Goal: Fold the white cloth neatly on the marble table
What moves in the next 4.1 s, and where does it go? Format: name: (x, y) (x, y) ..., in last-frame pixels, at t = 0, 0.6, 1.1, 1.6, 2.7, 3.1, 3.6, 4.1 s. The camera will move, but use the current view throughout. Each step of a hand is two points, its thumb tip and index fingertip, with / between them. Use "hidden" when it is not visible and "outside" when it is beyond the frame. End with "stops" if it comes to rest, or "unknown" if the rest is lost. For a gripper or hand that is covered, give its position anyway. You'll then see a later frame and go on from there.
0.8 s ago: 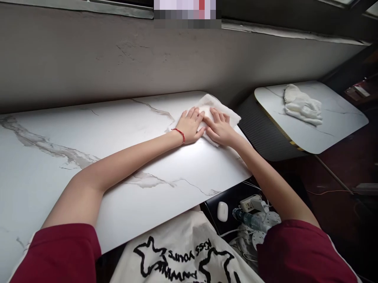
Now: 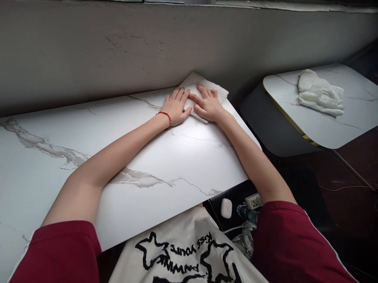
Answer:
folded white cloth: (198, 95) (197, 98) (214, 131) (200, 131) (190, 144) (190, 152) (143, 113) (137, 123)
left hand: (191, 108)/(188, 91) (191, 111)/(189, 93) (210, 144)/(209, 124) (200, 145)/(196, 126) (182, 155)/(184, 136) (188, 171)/(188, 150) (141, 130)/(143, 107) (132, 142)/(133, 120)
right hand: (193, 105)/(187, 95) (194, 107)/(188, 96) (211, 144)/(204, 128) (200, 142)/(189, 131) (185, 156)/(177, 137) (188, 168)/(178, 154) (142, 126)/(136, 116) (134, 139)/(127, 125)

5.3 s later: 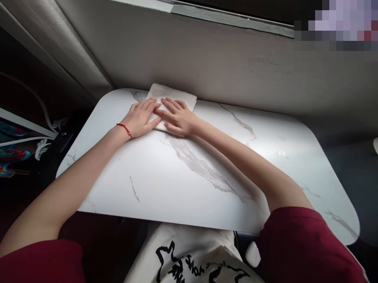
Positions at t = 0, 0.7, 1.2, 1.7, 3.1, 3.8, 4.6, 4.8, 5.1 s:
folded white cloth: (168, 108) (148, 144) (105, 164) (149, 99) (203, 134) (224, 111) (234, 143) (240, 179) (236, 156)
left hand: (161, 119)/(162, 107) (136, 149)/(133, 144) (112, 175)/(102, 163) (161, 113)/(153, 97) (202, 145)/(200, 130) (224, 123)/(221, 107) (232, 161)/(236, 141) (242, 194)/(253, 172) (240, 170)/(249, 151)
right hand: (162, 126)/(155, 111) (143, 168)/(133, 145) (113, 191)/(101, 169) (135, 118)/(141, 108) (191, 159)/(190, 144) (218, 123)/(213, 121) (229, 171)/(228, 145) (235, 209)/(236, 174) (234, 181)/(230, 154)

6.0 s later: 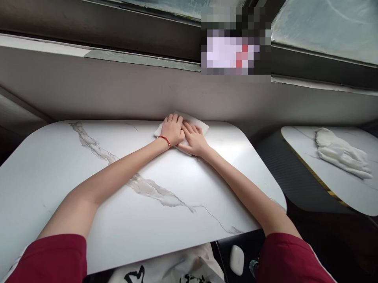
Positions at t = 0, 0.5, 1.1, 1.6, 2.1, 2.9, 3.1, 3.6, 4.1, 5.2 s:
folded white cloth: (182, 131) (188, 135) (230, 210) (232, 164) (223, 133) (236, 151) (253, 177) (242, 183) (207, 137) (217, 183)
left hand: (180, 130)/(181, 124) (183, 134)/(182, 128) (230, 205)/(230, 193) (232, 155)/(231, 147) (220, 127)/(218, 125) (234, 148)/(233, 143) (251, 171)/(248, 165) (242, 183)/(236, 177) (203, 136)/(204, 134) (212, 182)/(209, 170)
right hand: (176, 143)/(178, 127) (184, 146)/(182, 136) (228, 213)/(224, 199) (232, 163)/(224, 156) (223, 131)/(216, 128) (236, 151)/(229, 148) (252, 176)/(244, 169) (239, 187)/(232, 175) (204, 137)/(200, 133) (214, 183)/(207, 172)

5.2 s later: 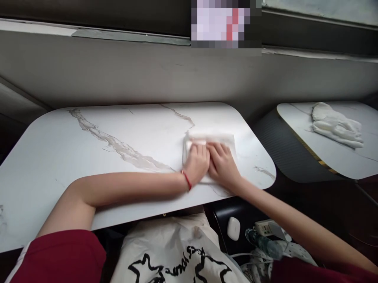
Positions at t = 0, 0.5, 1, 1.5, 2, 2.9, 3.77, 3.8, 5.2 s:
folded white cloth: (209, 156) (178, 135) (164, 117) (168, 152) (137, 169) (98, 151) (81, 137) (83, 135) (117, 156)
left hand: (204, 154)/(202, 146) (171, 135)/(169, 131) (158, 118)/(157, 113) (157, 150)/(158, 146) (133, 165)/(130, 159) (92, 152)/(93, 138) (72, 140)/(73, 127) (78, 139)/(79, 126) (112, 159)/(115, 143)
right hand: (207, 155)/(200, 147) (174, 135)/(168, 131) (161, 116)/(157, 114) (164, 141)/(164, 145) (146, 163)/(133, 161) (104, 160)/(93, 148) (82, 146)/(75, 139) (87, 145)/(81, 137) (126, 171)/(113, 158)

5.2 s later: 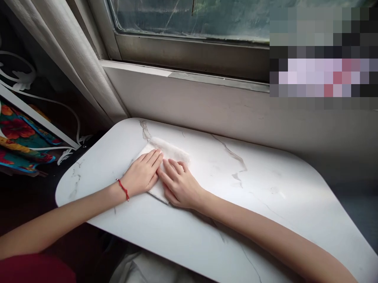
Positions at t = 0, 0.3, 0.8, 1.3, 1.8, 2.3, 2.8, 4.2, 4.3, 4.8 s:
folded white cloth: (161, 169) (129, 191) (164, 154) (175, 184) (180, 165) (203, 143) (224, 214) (221, 147) (222, 148) (262, 210)
left hand: (156, 170)/(163, 157) (123, 196)/(131, 172) (161, 158)/(161, 144) (172, 186)/(177, 167) (178, 168)/(181, 152) (200, 146)/(202, 136) (228, 218)/(222, 204) (222, 147)/(217, 132) (223, 149)/(218, 134) (266, 228)/(259, 189)
right hand: (164, 188)/(157, 170) (136, 210)/(126, 192) (169, 166)/(162, 156) (174, 205)/(173, 185) (184, 182)/(179, 165) (208, 154)/(203, 146) (238, 227)/(242, 236) (219, 146)/(218, 135) (219, 148)/(219, 137) (272, 216)/(259, 190)

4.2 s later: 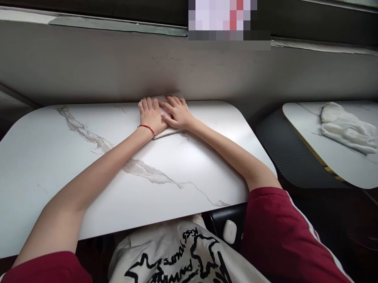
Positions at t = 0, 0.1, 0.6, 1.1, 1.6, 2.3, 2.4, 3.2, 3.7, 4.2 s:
folded white cloth: (165, 116) (167, 117) (204, 156) (221, 135) (208, 111) (207, 113) (208, 113) (236, 163) (202, 118) (199, 115)
left hand: (166, 115)/(157, 102) (166, 117)/(159, 104) (209, 166)/(200, 141) (224, 141)/(217, 121) (214, 112)/(206, 101) (213, 115)/(206, 104) (214, 116)/(206, 104) (240, 176)/(234, 151) (209, 124)/(201, 109) (202, 121)/(195, 107)
right hand: (162, 115)/(160, 105) (163, 117)/(161, 106) (210, 156)/(199, 141) (224, 133)/(216, 122) (213, 106)/(206, 103) (215, 109)/(208, 104) (215, 110)/(208, 104) (245, 168)/(236, 149) (209, 117)/(202, 110) (205, 115)/(200, 107)

